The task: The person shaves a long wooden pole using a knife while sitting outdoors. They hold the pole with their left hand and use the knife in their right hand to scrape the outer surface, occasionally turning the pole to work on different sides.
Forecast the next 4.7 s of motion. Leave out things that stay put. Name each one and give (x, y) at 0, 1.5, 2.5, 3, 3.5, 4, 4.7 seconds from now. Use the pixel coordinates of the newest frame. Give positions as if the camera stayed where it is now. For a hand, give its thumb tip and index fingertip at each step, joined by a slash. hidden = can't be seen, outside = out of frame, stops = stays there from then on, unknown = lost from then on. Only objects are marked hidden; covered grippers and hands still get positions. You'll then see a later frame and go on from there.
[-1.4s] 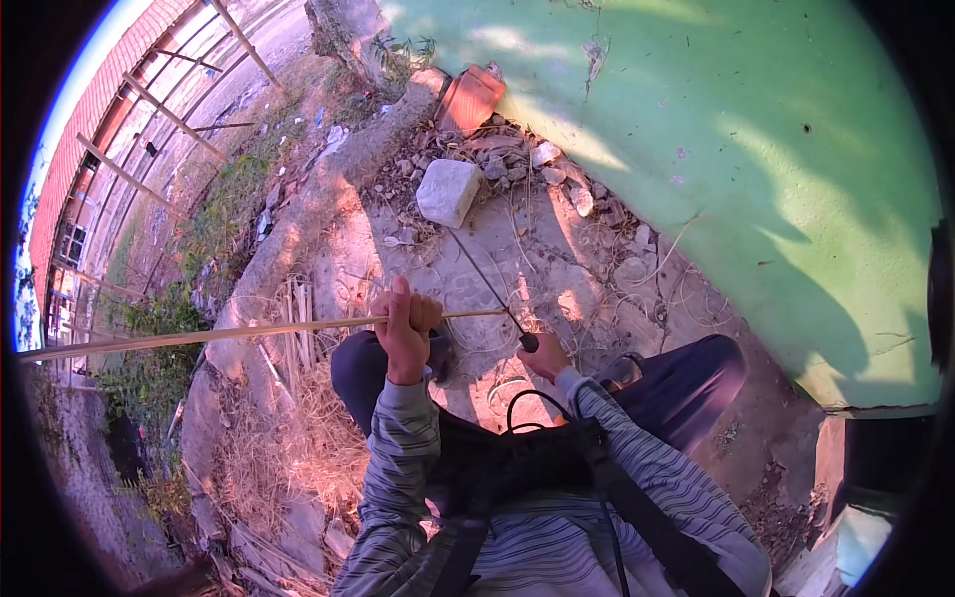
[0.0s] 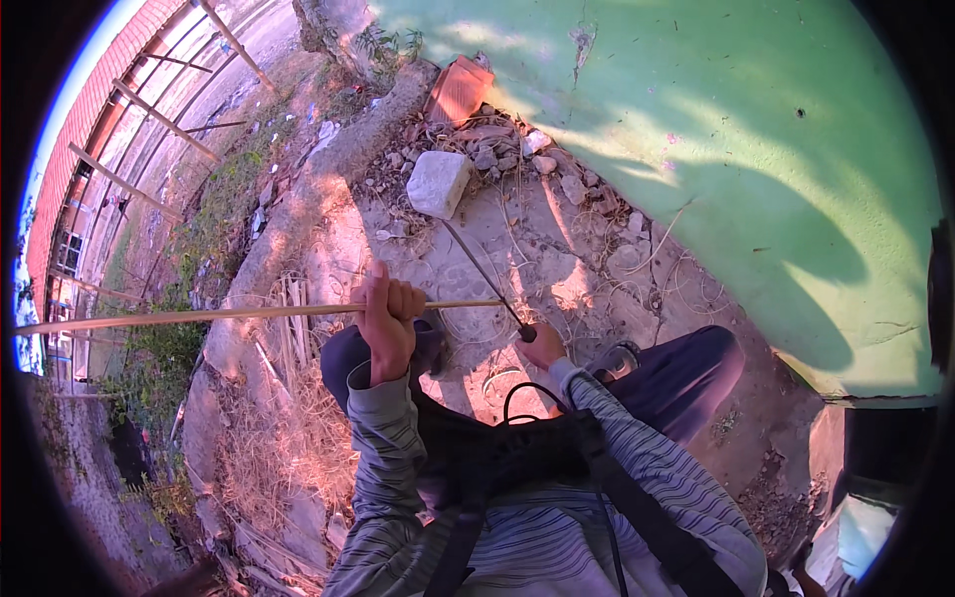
long thin wooden pole: (336, 309) (273, 398) (319, 249) (333, 213) (409, 113) (503, 100) (482, 242)
long knife with dark handle: (492, 287) (492, 229) (561, 211) (520, 236) (546, 217) (555, 227) (567, 211)
left hand: (373, 264)/(378, 314) (267, 333)/(314, 382) (333, 216)/(350, 253) (338, 202)/(359, 226) (501, 264)/(486, 256) (545, 317)/(550, 317) (496, 350)/(507, 366)
right hand: (514, 340)/(522, 336) (517, 298)/(525, 292) (561, 271)/(569, 274) (539, 311)/(540, 307) (543, 281)/(545, 282) (543, 264)/(555, 274) (554, 269)/(544, 262)

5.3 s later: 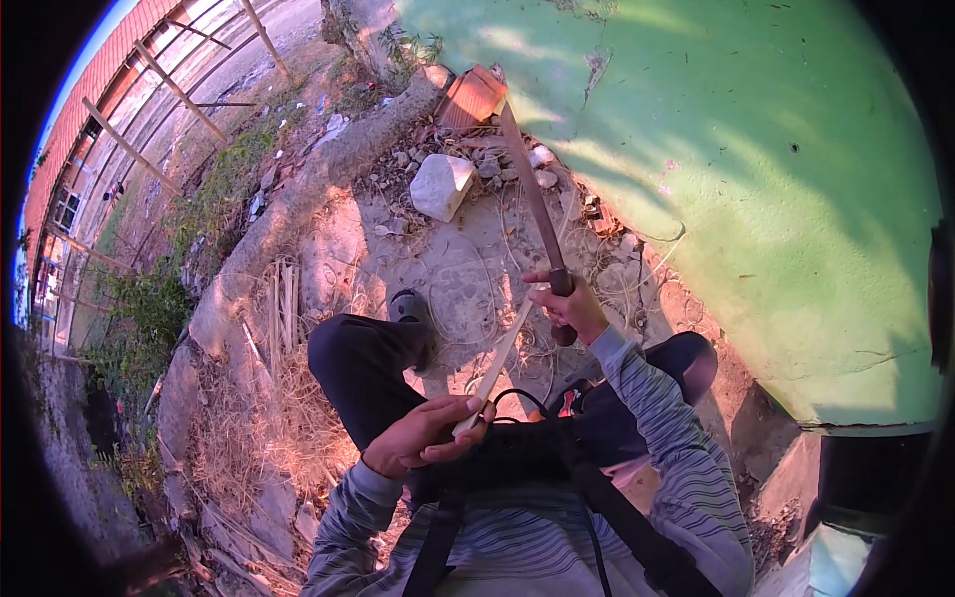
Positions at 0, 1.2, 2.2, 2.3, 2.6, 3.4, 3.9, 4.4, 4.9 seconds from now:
long thin wooden pole: (495, 366) (483, 326) (463, 325) (463, 324) (460, 328) (458, 318) (444, 317) (424, 196) (424, 254)
long knife with dark handle: (540, 216) (495, 216) (442, 289) (444, 285) (447, 286) (467, 275) (469, 275) (486, 240) (423, 241)
left hand: (474, 396)/(484, 419) (437, 414)/(472, 399) (389, 380)/(423, 410) (389, 379)/(422, 409) (393, 382)/(422, 413) (379, 374)/(414, 403) (336, 372)/(382, 405) (400, 179)/(394, 117) (354, 204)/(367, 255)
right hand: (535, 296)/(528, 283) (493, 300)/(484, 296) (507, 344)/(516, 340) (507, 342)/(516, 338) (511, 339)/(520, 336) (518, 329)/(523, 323) (517, 330)/(527, 325) (500, 285)/(511, 303) (478, 318)/(492, 314)

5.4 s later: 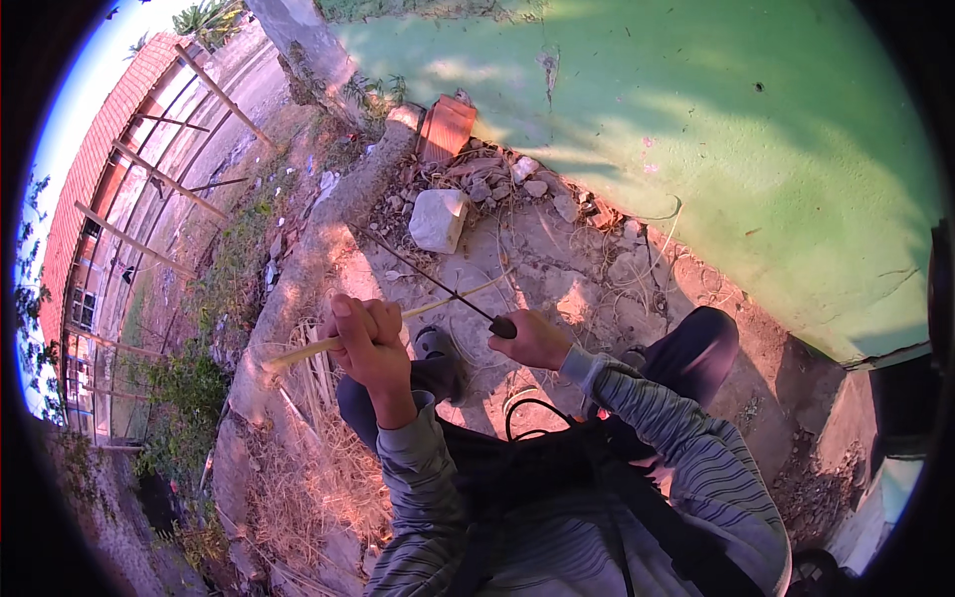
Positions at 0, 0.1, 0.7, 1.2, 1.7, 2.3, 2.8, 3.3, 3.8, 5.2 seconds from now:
long thin wooden pole: (410, 313) (417, 319) (427, 326) (433, 327) (418, 327) (426, 325) (415, 325) stops
long knife with dark handle: (448, 290) (420, 297) (429, 303) (454, 293) (441, 290) (440, 292) (437, 293) (481, 296) (429, 300) (420, 308)
left hand: (339, 301)/(361, 339) (348, 307)/(367, 346) (354, 325)/(371, 366) (366, 329)/(382, 369) (348, 324)/(364, 362) (357, 322)/(373, 364) (347, 320)/(365, 352) (348, 323)/(364, 363) (348, 325)/(365, 366) (360, 332)/(377, 372)
right hand: (493, 342)/(505, 339) (487, 347)/(500, 341) (496, 358)/(506, 350) (502, 348)/(512, 341) (493, 344)/(505, 336) (498, 342)/(509, 333) (493, 349)/(503, 340) (520, 343)/(532, 338) (496, 359)/(508, 348) (497, 355)/(507, 345)

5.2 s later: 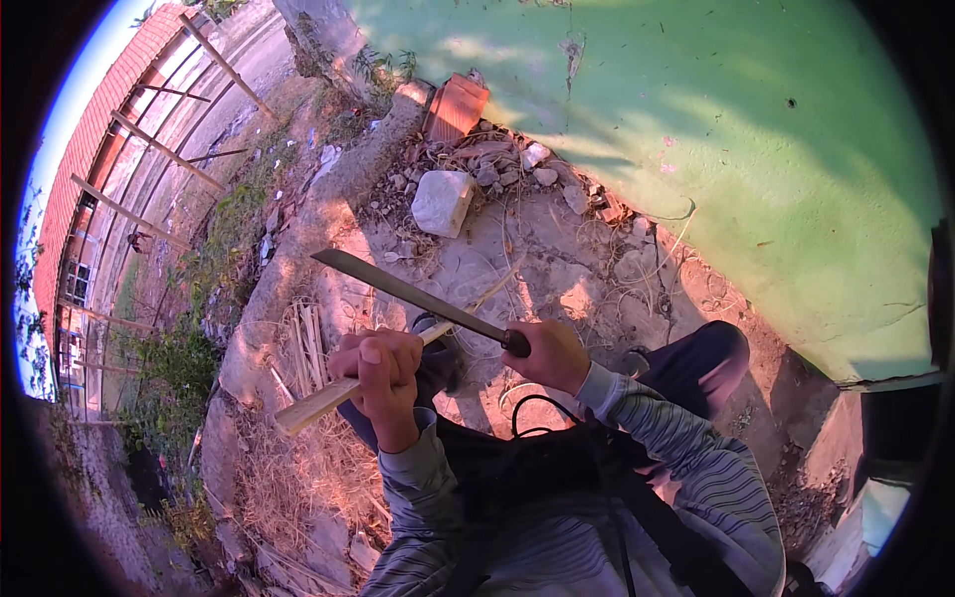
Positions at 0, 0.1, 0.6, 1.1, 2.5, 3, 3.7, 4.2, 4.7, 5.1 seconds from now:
long thin wooden pole: (428, 336) (434, 334) (433, 333) (435, 328) (464, 252) (419, 245) (391, 236) (400, 238) (426, 236) (420, 238)
long knife with dark handle: (425, 301) (460, 286) (433, 298) (461, 286) (493, 291) (464, 271) (448, 253) (471, 265) (486, 276) (488, 278)
left hand: (367, 340)/(383, 381) (369, 340)/(386, 381) (369, 342)/(382, 381) (360, 342)/(378, 374) (402, 279)/(273, 168) (398, 180)/(414, 183) (289, 138)/(325, 167) (297, 154)/(331, 177) (317, 155)/(355, 192) (315, 161)/(352, 198)
right hand: (505, 356)/(516, 346) (517, 341)/(527, 331) (507, 359)/(519, 348) (512, 349)/(521, 339) (479, 288)/(502, 311) (471, 307)/(494, 307) (474, 304)/(490, 309) (492, 316)/(507, 318) (501, 331)/(514, 329) (510, 329)/(517, 345)

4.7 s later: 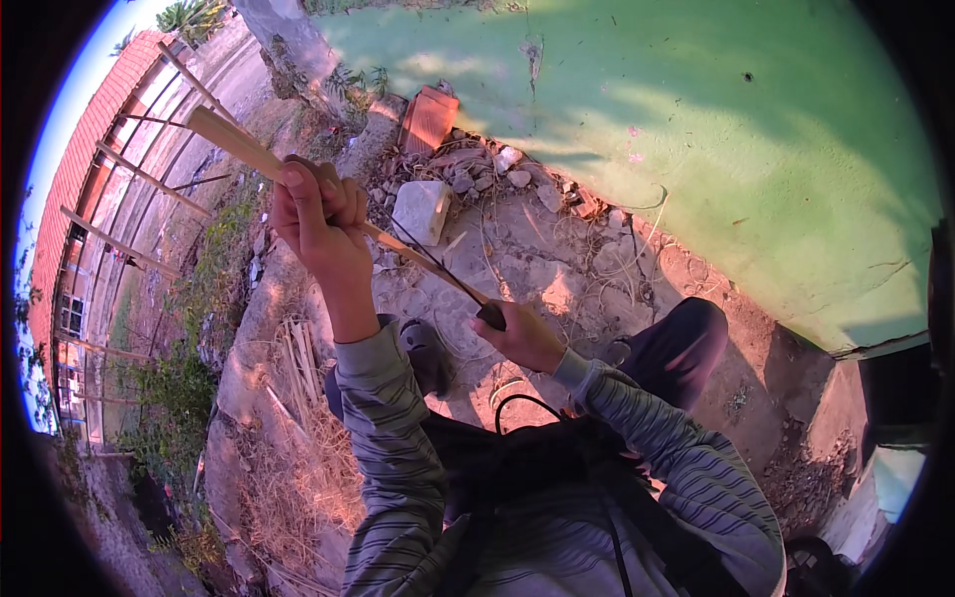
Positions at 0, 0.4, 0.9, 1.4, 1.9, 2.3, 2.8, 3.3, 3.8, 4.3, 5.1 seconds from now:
long thin wooden pole: (378, 234) (373, 237) (370, 227) (366, 228) (357, 239) (360, 255) (367, 275) (372, 280) (365, 280) (364, 283) (368, 292)
long knife with dark handle: (451, 275) (454, 277) (450, 274) (448, 275) (510, 318) (471, 238) (457, 299) (455, 291) (431, 293) (430, 294) (445, 299)
left hand: (281, 173)/(316, 202) (280, 178)/(314, 208) (278, 172)/(310, 198) (275, 173)/(308, 199) (264, 194)/(302, 218) (268, 214)/(309, 232) (267, 251)/(309, 264) (268, 271)/(310, 278) (262, 267)/(302, 275) (253, 274)/(296, 280) (260, 284)/(301, 291)
right hand: (469, 325)/(483, 324) (478, 323)/(487, 338) (474, 323)/(490, 323) (475, 321)/(491, 320) (512, 340)/(523, 349) (499, 324)/(506, 314) (494, 354)/(498, 341) stops

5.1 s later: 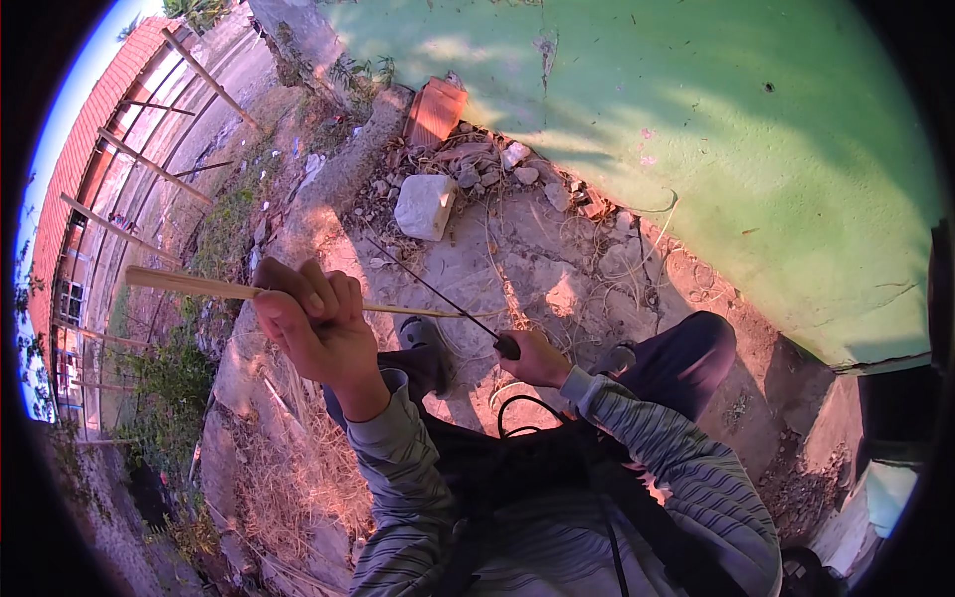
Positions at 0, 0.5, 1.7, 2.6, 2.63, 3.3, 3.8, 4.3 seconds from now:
long thin wooden pole: (373, 307) hidden (354, 323) (400, 216) (396, 218) (368, 263) (390, 276) (380, 312)
long knife with dark handle: (451, 301) (469, 305) (496, 314) (511, 312) (508, 313) (505, 316) (515, 322) (514, 331)
right hand: (500, 359)/(502, 346) (506, 354)/(507, 342) (526, 353)/(530, 348) (518, 333)/(526, 350) (520, 332)/(527, 349) (525, 341)/(534, 357) (526, 348)/(537, 364) (537, 371)/(544, 365)

